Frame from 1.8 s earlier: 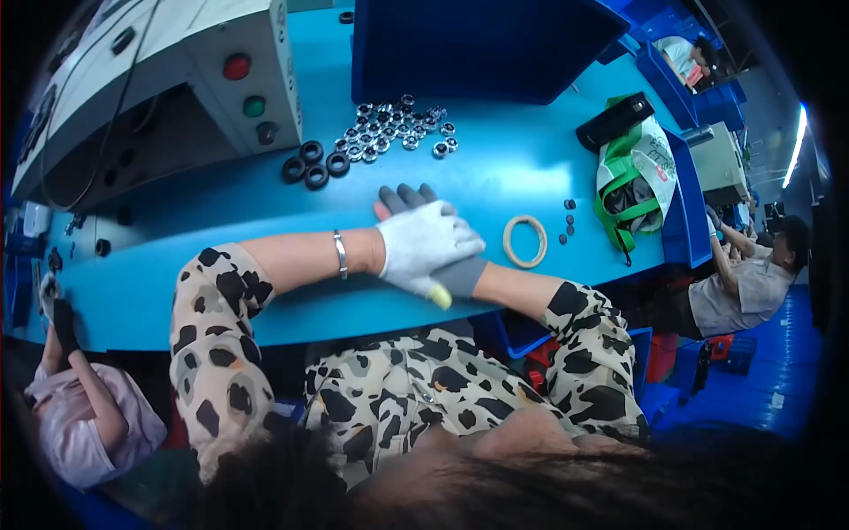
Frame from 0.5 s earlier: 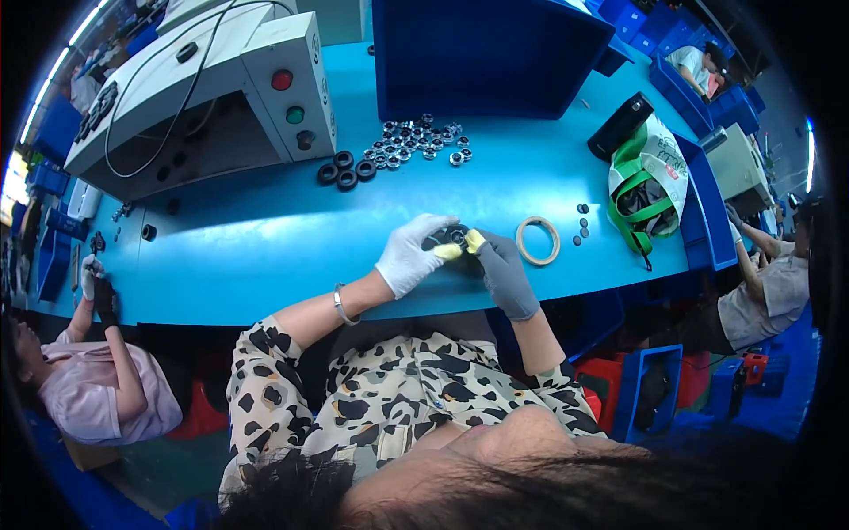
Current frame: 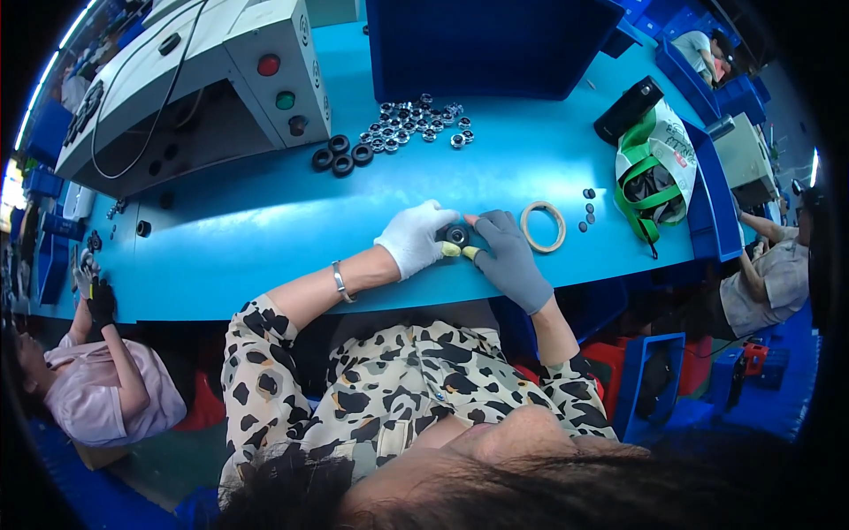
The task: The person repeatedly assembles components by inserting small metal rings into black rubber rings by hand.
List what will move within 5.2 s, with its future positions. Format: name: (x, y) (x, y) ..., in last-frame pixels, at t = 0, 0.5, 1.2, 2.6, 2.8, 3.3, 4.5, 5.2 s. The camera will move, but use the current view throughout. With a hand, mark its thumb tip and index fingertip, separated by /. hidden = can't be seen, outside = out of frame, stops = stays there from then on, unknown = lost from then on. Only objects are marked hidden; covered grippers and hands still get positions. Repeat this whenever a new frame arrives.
black rubber ring with metal insert: (455, 236) (459, 248) (465, 220) hidden hidden hidden hidden hidden
black rubber ring: (342, 166) (342, 166) (342, 166) (346, 163) (390, 180) (409, 188) (410, 198) (422, 206)
small chrome metal ring: (456, 140) (456, 140) (456, 140) (456, 140) (456, 140) (450, 153) (438, 196) (426, 205)
left hand: (451, 249)/(458, 219) (450, 262)/(455, 239) (453, 224)/(469, 225) (350, 177)/(344, 169) (381, 182)/(385, 176) (385, 184)/(409, 189) (409, 205)/(417, 199) (418, 210)/(424, 208)
right hand: (477, 248)/(470, 217) (479, 254)/(474, 239) (475, 248)/(485, 206) (572, 300)/(575, 289) (508, 218)/(506, 198) (454, 161)/(449, 143) (437, 209)/(434, 193) (441, 209)/(435, 193)

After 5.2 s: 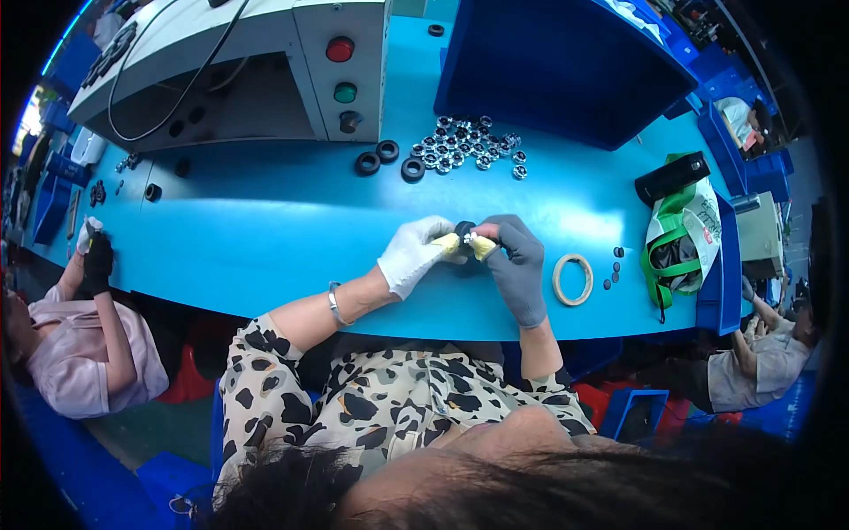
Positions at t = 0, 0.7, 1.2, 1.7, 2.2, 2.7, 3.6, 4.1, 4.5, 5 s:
black rubber ring: (464, 237) (465, 235) (455, 234) (467, 245) (456, 255) (443, 256) hidden hidden (459, 260) (463, 256)
small chrome metal ring: (471, 238) (471, 235) (458, 235) (458, 244) (458, 252) hidden hidden hidden (461, 260) hidden
left hand: (457, 238)/(461, 236) (459, 240)/(464, 237) (459, 241)/(459, 232) (452, 256)/(466, 237) (447, 264)/(460, 233) (459, 265)/(456, 237) (446, 314)/(489, 257) (456, 303)/(501, 252) (444, 287)/(457, 272) (451, 273)/(460, 265)
right hand: (482, 243)/(479, 225) (484, 250)/(477, 224) (472, 255)/(467, 218) (476, 258)/(472, 240) (476, 267)/(470, 251) (441, 209)/(437, 180) (415, 250)/(409, 216) (425, 225)/(423, 191) (508, 189)/(488, 174) (483, 195)/(450, 180)

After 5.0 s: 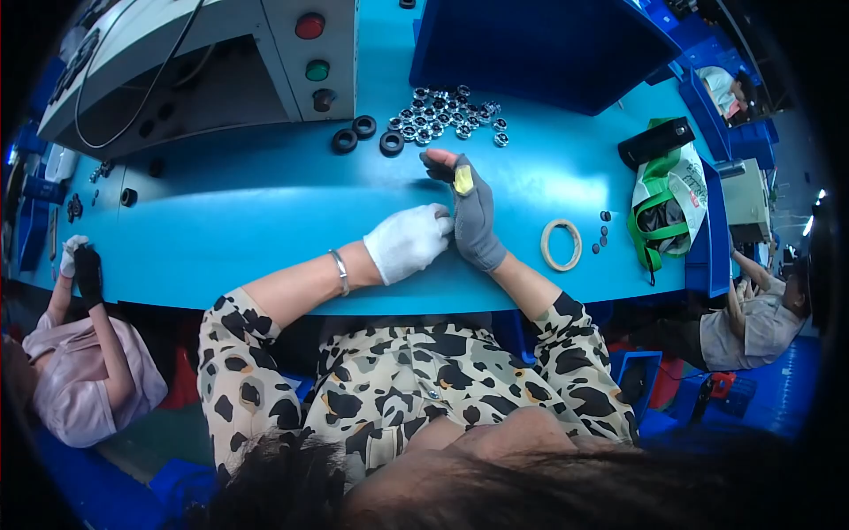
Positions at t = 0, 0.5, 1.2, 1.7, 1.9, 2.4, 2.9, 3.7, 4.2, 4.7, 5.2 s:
black rubber ring: (450, 228) (447, 218) (443, 204) (448, 206) (450, 205) (451, 207) (441, 212) (442, 220) (442, 185) (454, 200) (455, 214)
left hand: (438, 246)/(446, 237) (423, 256)/(429, 251) (429, 213)/(439, 205) (429, 214)/(441, 207) (432, 213)/(442, 208) (436, 217)/(442, 203) (433, 228)/(438, 197) (435, 231)/(442, 208) (435, 198)/(443, 187) (433, 181)/(464, 191) (442, 208)/(461, 209)
right hand: (466, 165)/(431, 152) (432, 226)/(413, 186) (470, 198)/(458, 181) (467, 214)/(456, 194) (466, 214)/(459, 200) (463, 213)/(457, 200) (467, 225)/(460, 207) (463, 225)/(453, 210) (465, 219)/(458, 179) (456, 217)/(460, 186) (456, 228)/(459, 198)

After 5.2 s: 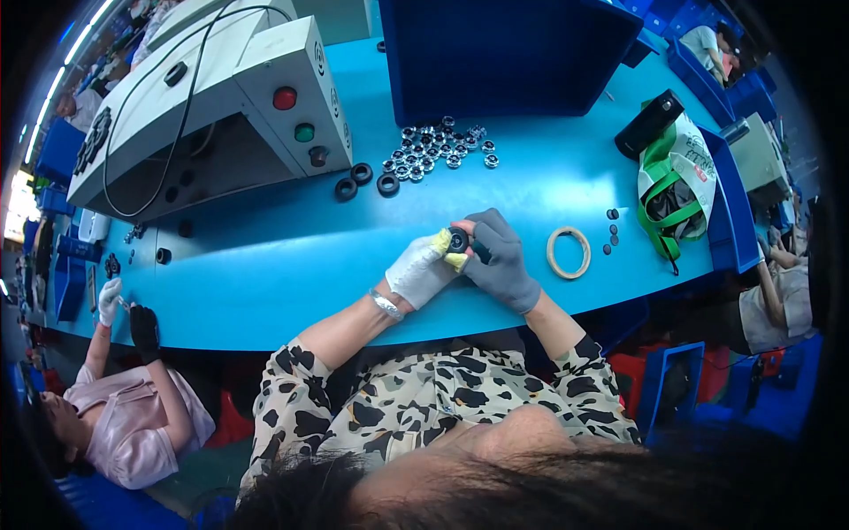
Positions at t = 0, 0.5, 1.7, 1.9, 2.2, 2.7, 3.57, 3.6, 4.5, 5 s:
black rubber ring: (456, 241) (462, 241) (472, 261) (489, 282) (562, 336) hidden hidden hidden hidden hidden
black rubber ring: (345, 189) (345, 189) (345, 189) (345, 189) (345, 189) (349, 188) (437, 212) (435, 212) (436, 220) (427, 217)
small chrome metal ring: (456, 241) (462, 241) (472, 261) (489, 282) (562, 335) hidden hidden hidden hidden hidden
left hand: (442, 237)/(464, 235) (447, 230)/(471, 233) (455, 266)/(462, 237) (461, 267)/(476, 255) (451, 262)/(465, 248) (359, 204)/(354, 192) (413, 207)/(438, 208) (412, 207)/(437, 208) (428, 221)/(437, 219) (433, 227)/(418, 199)
right hand: (459, 254)/(457, 226) (460, 256)/(457, 221) (470, 281)/(473, 245) (487, 304)/(493, 270) (560, 346)/(565, 324) (552, 300)/(549, 285) (490, 177)/(492, 168) (488, 179)/(489, 169) (452, 233)/(450, 226) (448, 228)/(441, 218)

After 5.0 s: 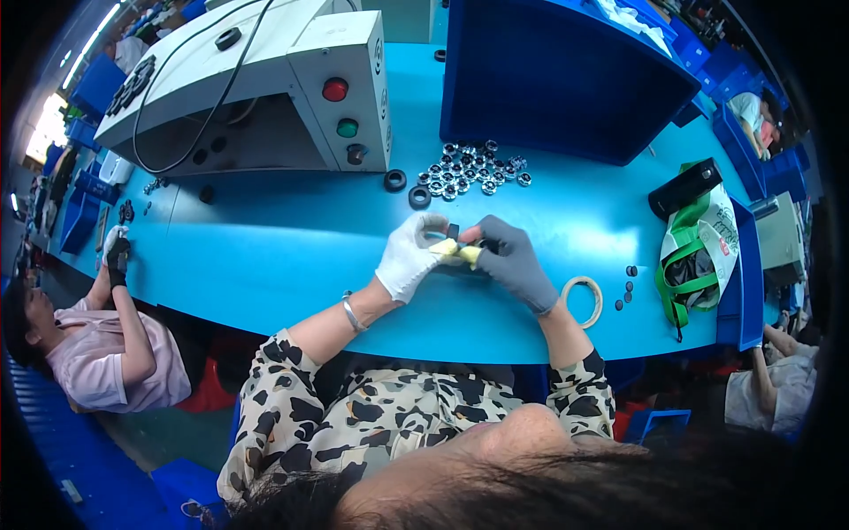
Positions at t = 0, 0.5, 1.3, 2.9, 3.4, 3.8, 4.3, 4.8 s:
black rubber ring: (454, 237) (454, 246) (463, 264) (468, 266) (479, 268) (486, 295) (469, 291) hidden
left hand: (457, 248)/(447, 216) (460, 264)/(457, 211) (463, 277)/(470, 252) (472, 268)/(480, 240) (472, 260)/(481, 257) (471, 283)/(478, 276) (483, 287)/(483, 271) (474, 281)/(480, 267)
right hand: (472, 253)/(466, 241) (472, 259)/(467, 250) (500, 260)/(481, 242) (489, 273)/(487, 243) (494, 279)/(497, 241) (495, 300)/(498, 268) (495, 299)/(493, 244) (457, 259)/(458, 220)

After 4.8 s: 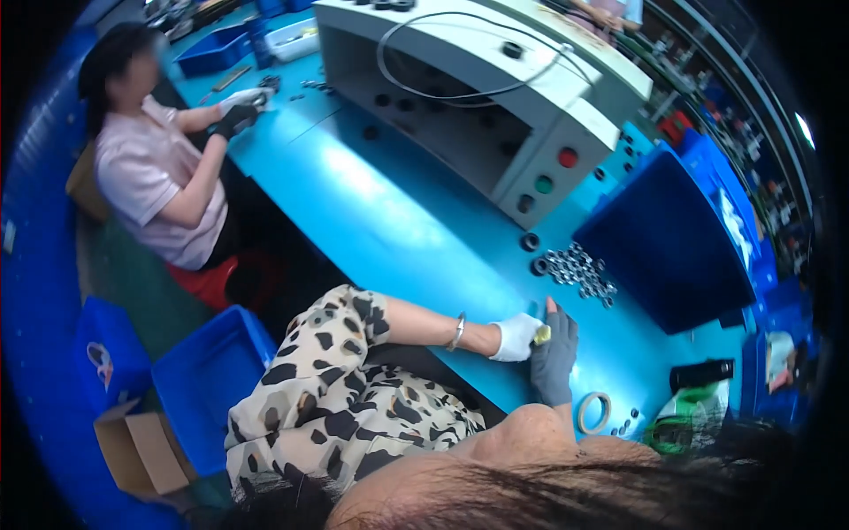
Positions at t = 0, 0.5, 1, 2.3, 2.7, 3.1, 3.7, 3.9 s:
black rubber ring: hidden hidden hidden (545, 357) (552, 379) (543, 368) (529, 369) (528, 371)
small chrome metal ring: hidden hidden hidden (546, 354) (552, 379) (543, 364) (529, 368) (528, 369)
left hand: (528, 349)/(537, 342) (534, 385)/(568, 366) (517, 400)/(563, 385) (517, 336)/(542, 327) (532, 385)/(561, 360) (531, 360)/(549, 342) (517, 373)/(536, 360) (514, 375)/(533, 363)
right hand: (536, 325)/(550, 298) (507, 324)/(526, 294) (476, 327)/(488, 292) (533, 368)/(553, 344) (560, 388)/(549, 364) (533, 376)/(552, 359) (538, 386)/(541, 370) (537, 389)/(540, 373)

